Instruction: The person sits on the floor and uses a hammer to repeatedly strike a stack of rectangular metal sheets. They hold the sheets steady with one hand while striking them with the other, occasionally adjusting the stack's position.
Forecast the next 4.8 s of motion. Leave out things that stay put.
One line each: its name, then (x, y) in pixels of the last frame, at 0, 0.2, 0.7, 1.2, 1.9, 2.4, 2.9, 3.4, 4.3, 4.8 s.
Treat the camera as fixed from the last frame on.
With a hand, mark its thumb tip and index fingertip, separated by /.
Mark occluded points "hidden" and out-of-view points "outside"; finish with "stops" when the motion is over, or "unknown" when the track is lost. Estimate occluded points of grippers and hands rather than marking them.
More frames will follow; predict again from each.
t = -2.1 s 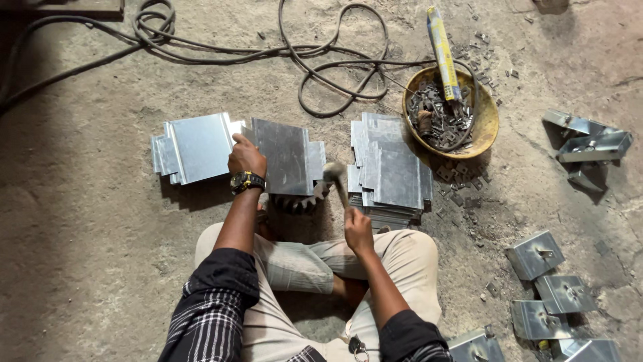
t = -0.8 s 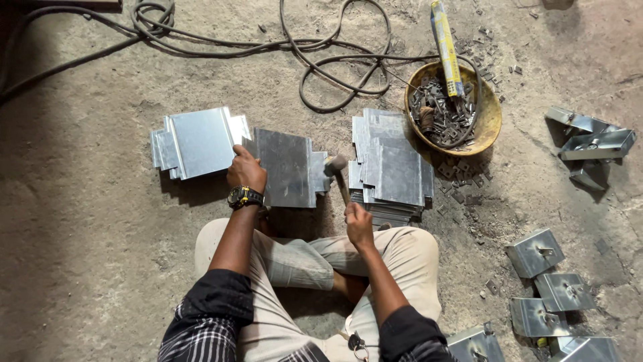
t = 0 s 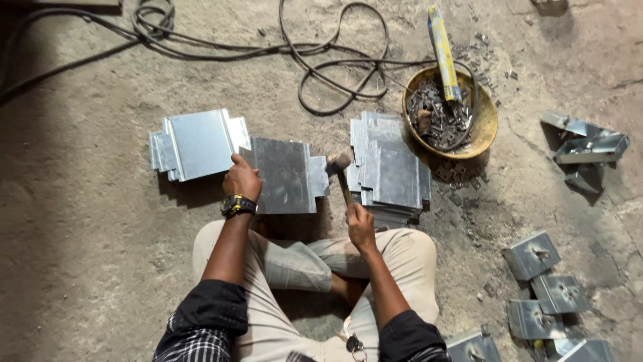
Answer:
hammer: (343, 178) (343, 170) (334, 176) (358, 173) (367, 172) (345, 179) (339, 183) (352, 170) (366, 171) (392, 164)
notched metal sheet: (282, 176) (284, 184) (283, 185) (286, 184) (292, 175) (294, 193) (297, 200) (299, 202) (299, 191) (297, 180)
left hand: (256, 173)/(239, 164) (258, 179)/(240, 173) (255, 179)/(239, 175) (260, 179)/(256, 179) (270, 201)/(270, 176) (273, 194)/(245, 180) (278, 193)/(250, 195) (278, 195)/(256, 199) (279, 182)/(252, 187) (279, 170)/(256, 177)
right hand: (351, 202)/(349, 214) (351, 197)/(346, 211) (344, 198)/(341, 202) (363, 198)/(358, 207) (371, 197)/(363, 207) (350, 202)/(348, 213) (343, 205)/(341, 216) (347, 193)/(345, 196) (360, 199)/(354, 204) (372, 193)/(365, 198)

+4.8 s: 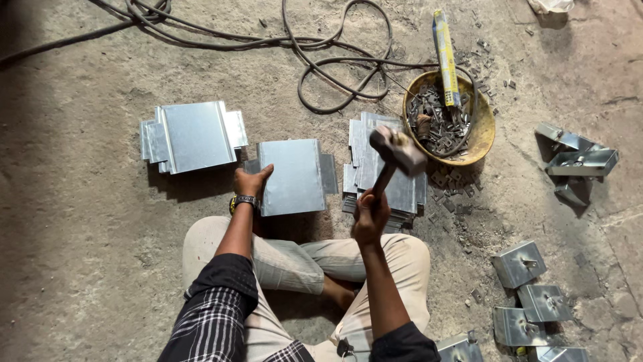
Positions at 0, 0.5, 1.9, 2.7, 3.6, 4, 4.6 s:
hammer: (390, 167) (396, 170) (347, 172) (334, 189) (351, 184) (351, 181) (336, 188)
notched metal sheet: (291, 177) (289, 172) (290, 160) (288, 156) (289, 157) (290, 161) (285, 149)
left hand: (274, 166)/(249, 172) (271, 160)/(240, 166) (271, 149)/(240, 154) (269, 143)/(236, 149) (270, 147)/(239, 152) (272, 150)/(237, 156) (269, 137)/(236, 143)
right hand: (368, 196)/(361, 200) (377, 202)/(367, 206) (353, 206)/(344, 218) (340, 214)/(338, 228) (354, 217)/(348, 226) (357, 215)/(348, 223) (343, 215)/(338, 225)

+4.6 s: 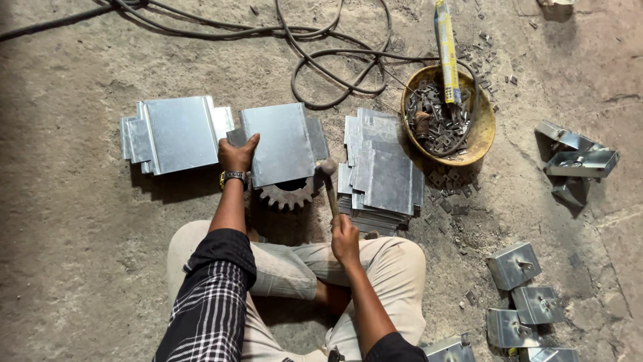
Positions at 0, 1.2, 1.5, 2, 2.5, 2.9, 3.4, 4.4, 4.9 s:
hammer: (331, 187) (336, 183) (345, 180) (341, 186) (362, 175) (373, 174) (354, 174) (344, 169) (339, 177)
notched metal sheet: (277, 145) (284, 163) (283, 163) (283, 164) (283, 179) stops
left hand: (261, 133)/(226, 139) (265, 151)/(231, 151) (263, 151)/(229, 153) (263, 152)/(232, 157) (262, 162)/(236, 172) stops
right hand: (337, 215)/(332, 225) (343, 213)/(335, 219) (348, 218)/(339, 225) (345, 225)/(338, 223) (356, 212)/(346, 218) (353, 211)/(351, 216) (351, 211)/(345, 214) (349, 207)/(345, 219) (348, 211)/(344, 226)

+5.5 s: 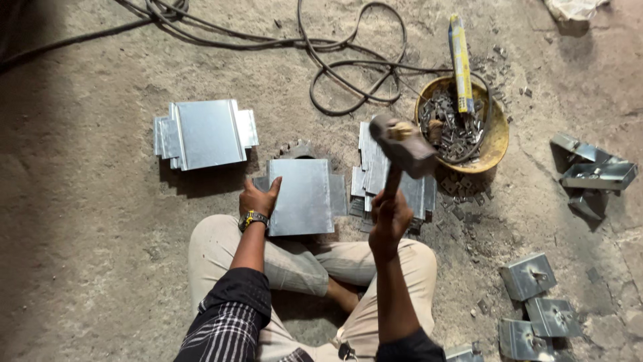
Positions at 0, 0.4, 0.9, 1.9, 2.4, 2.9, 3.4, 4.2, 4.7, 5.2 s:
hammer: (398, 163) (341, 174) (349, 175) (361, 176) (364, 180) (357, 191) (346, 188) (343, 188) (335, 184) (350, 170)
notched metal sheet: (299, 197) (299, 197) (302, 197) (301, 190) (301, 190) (300, 183) (300, 176) (299, 173) (301, 183) (302, 186)
left hand: (282, 179)/(248, 180) (280, 179)/(249, 182) (283, 177)/(254, 183) (281, 171)/(254, 180) (280, 171)/(253, 181) (282, 164)/(256, 176) (281, 156)/(255, 168) (282, 153)/(256, 166) (282, 165)/(256, 175) (283, 167)/(254, 172)
right hand: (391, 206)/(374, 206) (348, 194)/(344, 207) (355, 202)/(351, 217) (360, 206)/(355, 215) (361, 209)/(355, 217) (353, 206)/(350, 217) (356, 205)/(353, 216) (354, 210)/(350, 224) (350, 207)/(346, 215) (360, 201)/(352, 216)

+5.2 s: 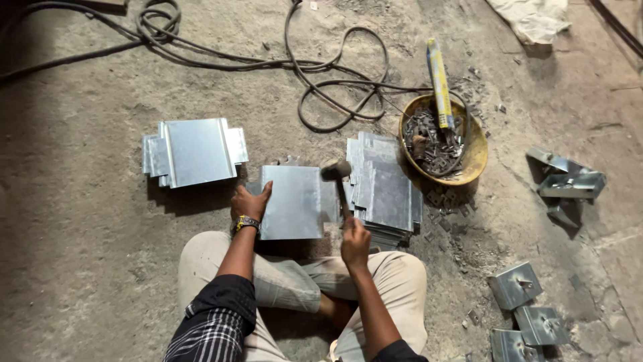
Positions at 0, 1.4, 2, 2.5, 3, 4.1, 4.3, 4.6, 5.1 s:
hammer: (340, 185) (350, 178) (334, 182) (350, 190) (330, 198) (332, 201) (350, 194) (351, 202) (327, 204)
notched metal sheet: (291, 202) (270, 193) (275, 193) (275, 189) (275, 186) (274, 187) (279, 190) (291, 195) (286, 191)
left hand: (273, 183)/(243, 189) (249, 175)/(223, 187) (253, 174)/(230, 188) (254, 171)/(229, 186) (253, 166)/(228, 183) (252, 169)/(228, 185) (258, 171)/(232, 184) (271, 175)/(247, 189) (267, 172)/(244, 189)
right hand: (350, 215)/(343, 230) (356, 213)/(349, 219) (345, 212)/(341, 222) (351, 221)/(344, 231) (343, 222)/(338, 233) (347, 225)/(340, 238) (359, 227)/(350, 238) (357, 234)/(348, 240) (344, 230)/(340, 240)

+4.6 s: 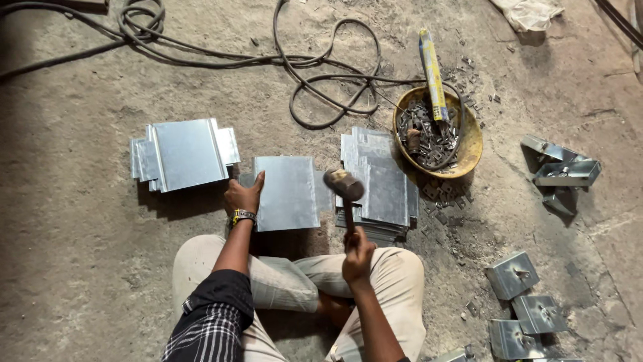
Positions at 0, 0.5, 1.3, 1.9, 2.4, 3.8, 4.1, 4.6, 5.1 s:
hammer: (347, 199) (323, 202) (355, 193) (336, 197) (348, 182) (348, 197) (357, 172) (337, 179) (332, 175)
notched metal sheet: (286, 193) (281, 190) (300, 194) (285, 212) (283, 208) (280, 194) (279, 192) (278, 187) (279, 180)
left hand: (265, 174)/(241, 189) (261, 171)/(238, 189) (325, 208)/(321, 181) (283, 202)/(262, 184) (293, 197)/(283, 172) (285, 179)/(272, 159) (286, 176)/(271, 157) (284, 172)/(273, 152) (286, 164)/(279, 145)
right hand: (353, 231)/(345, 237) (341, 228)/(337, 237) (364, 225)/(356, 232) (349, 227)/(345, 236) (350, 220)/(344, 227) (336, 219)/(335, 216) (351, 217)/(344, 225) (343, 221)/(336, 231) (337, 216)/(333, 224)

